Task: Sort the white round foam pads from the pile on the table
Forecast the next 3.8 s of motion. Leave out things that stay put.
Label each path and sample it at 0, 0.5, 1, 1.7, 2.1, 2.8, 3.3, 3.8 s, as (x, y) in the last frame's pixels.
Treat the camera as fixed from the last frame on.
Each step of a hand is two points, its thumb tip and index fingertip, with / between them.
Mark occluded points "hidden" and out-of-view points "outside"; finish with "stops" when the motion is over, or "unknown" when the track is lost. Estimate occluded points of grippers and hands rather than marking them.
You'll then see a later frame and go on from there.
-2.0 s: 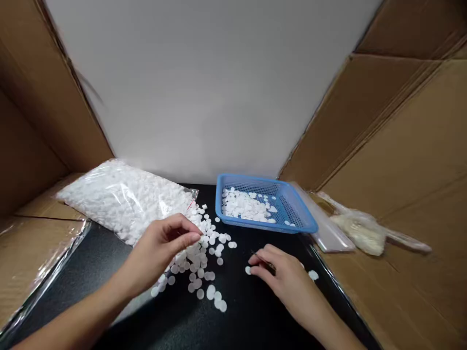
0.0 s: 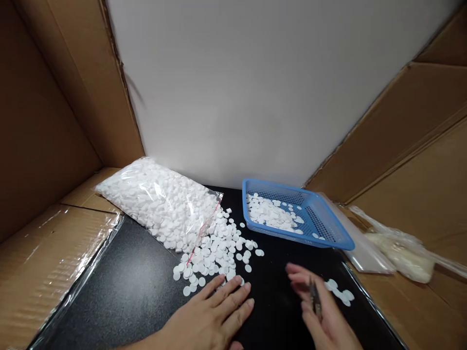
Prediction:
clear zip bag of white foam pads: (159, 202) (159, 202) (159, 202) (162, 206) (150, 198) (151, 198) (138, 191) (146, 199)
handful of white foam pads: hidden hidden hidden hidden hidden (166, 211) (186, 217) (195, 228)
left hand: (239, 342)/(255, 304) outside/(244, 286) (188, 233)/(196, 214) (121, 169)/(115, 163) (109, 165)/(101, 161) unknown

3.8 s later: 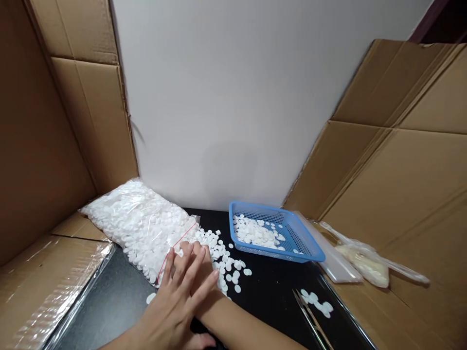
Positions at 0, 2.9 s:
handful of white foam pads: (191, 251) (211, 285)
left hand: (215, 334)/(219, 272) (237, 346)/(224, 327)
right hand: (155, 303)/(138, 294) (231, 349)/outside

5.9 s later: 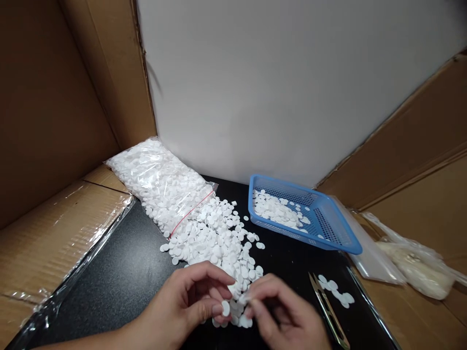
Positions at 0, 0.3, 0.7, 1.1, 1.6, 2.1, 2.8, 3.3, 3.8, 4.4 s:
white round foam pad: (225, 308) (220, 290) hidden hidden hidden hidden hidden hidden hidden hidden
left hand: (234, 305)/(234, 287) (229, 291)/(229, 267) (201, 260)/(205, 260) (228, 305)/(227, 300) (209, 297)/(218, 309) (214, 302)/(221, 316) (216, 283)/(220, 294) (220, 300)/(212, 307) (227, 267)/(223, 267) (218, 311)/(219, 318)
right hand: (251, 293)/(251, 311) (341, 277)/(348, 287) (310, 257)/(302, 259) (255, 305)/(259, 320) (249, 327)/(254, 320) (261, 309)/(264, 319) (263, 333)/(265, 340) (275, 314)/(276, 326) (268, 322)/(272, 325) (246, 325)/(248, 326)

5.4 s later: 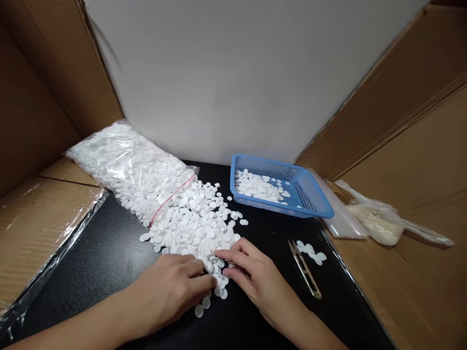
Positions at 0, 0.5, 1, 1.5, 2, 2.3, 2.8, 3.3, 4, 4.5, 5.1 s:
metal thread snips: (304, 268) (304, 268) (304, 268) (293, 251) (298, 250) (294, 256) (277, 261) (244, 271) (220, 283) stops
white round foam pad: hidden hidden (219, 316) (218, 290) (207, 277) (208, 269) (209, 283) (212, 278) (214, 283) stops
left hand: (204, 284)/(209, 288) (208, 293)/(229, 286) (225, 315)/(225, 305) (226, 284)/(219, 292) (216, 268)/(215, 276) (213, 266)/(212, 260) (218, 279)/(214, 284) (221, 275)/(219, 276) (225, 280)/(225, 285) (227, 281)/(227, 285) (225, 289)/(226, 292)
right hand: (228, 267)/(214, 257) (229, 309)/(225, 302) (235, 301)/(220, 316) (295, 263)/(293, 255) (294, 253)/(297, 251) (292, 255)/(301, 261) (279, 246)/(270, 235) (252, 279)/(238, 240) (237, 292)/(216, 264) (235, 292)/(216, 264) (233, 294)/(215, 266)

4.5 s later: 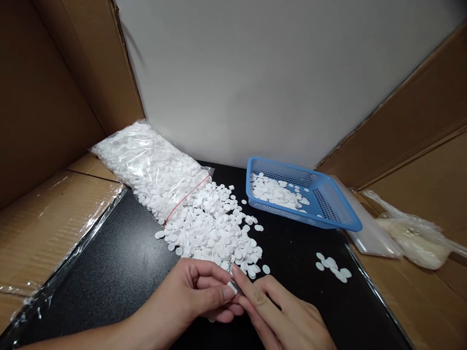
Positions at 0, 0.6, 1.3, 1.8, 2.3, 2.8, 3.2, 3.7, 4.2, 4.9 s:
metal thread snips: (239, 287) (238, 289) (280, 266) (303, 253) (298, 254) (299, 253) (299, 253) (303, 268) stops
white round foam pad: (232, 288) (232, 289) (230, 291) (227, 294) (201, 233) (178, 232) hidden hidden hidden hidden
left hand: (247, 286)/(245, 290) (246, 294)/(244, 297) (241, 294)/(239, 297) (236, 294)/(236, 297) (206, 224)/(202, 238) (192, 222)/(188, 226) (202, 219)/(195, 232) (180, 197)/(181, 210) (203, 287)/(214, 276) (205, 298)/(204, 306)
right hand: (252, 297)/(233, 267) (250, 299)/(232, 268) (268, 274)/(253, 245) (296, 249)/(288, 233) (291, 252)/(287, 237) (292, 250)/(288, 237) (291, 249)/(289, 237) (245, 259)/(233, 267) (232, 275)/(221, 273) (267, 307)/(255, 304)

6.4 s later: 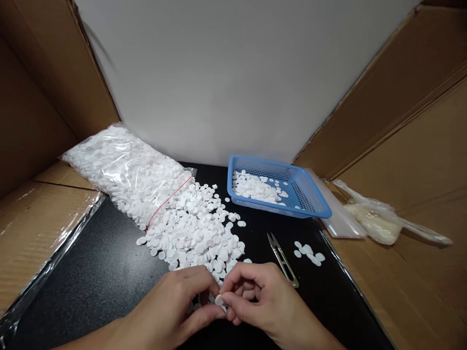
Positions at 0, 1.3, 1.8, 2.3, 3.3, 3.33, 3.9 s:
white round foam pad: (220, 300) (217, 311) (217, 308) (217, 310) hidden hidden hidden
left hand: (221, 307)/(217, 310) (223, 316)/(207, 338) (225, 316)/(207, 342) (224, 320)/(213, 343) (187, 270)/(202, 269) (187, 268)/(202, 268) (196, 274)/(207, 278)
right hand: (215, 295)/(222, 298) (222, 311)/(217, 313) (221, 313)/(218, 318) (217, 308)/(217, 314) (272, 255)/(269, 263) (264, 265)/(262, 271) (249, 268)/(251, 286)

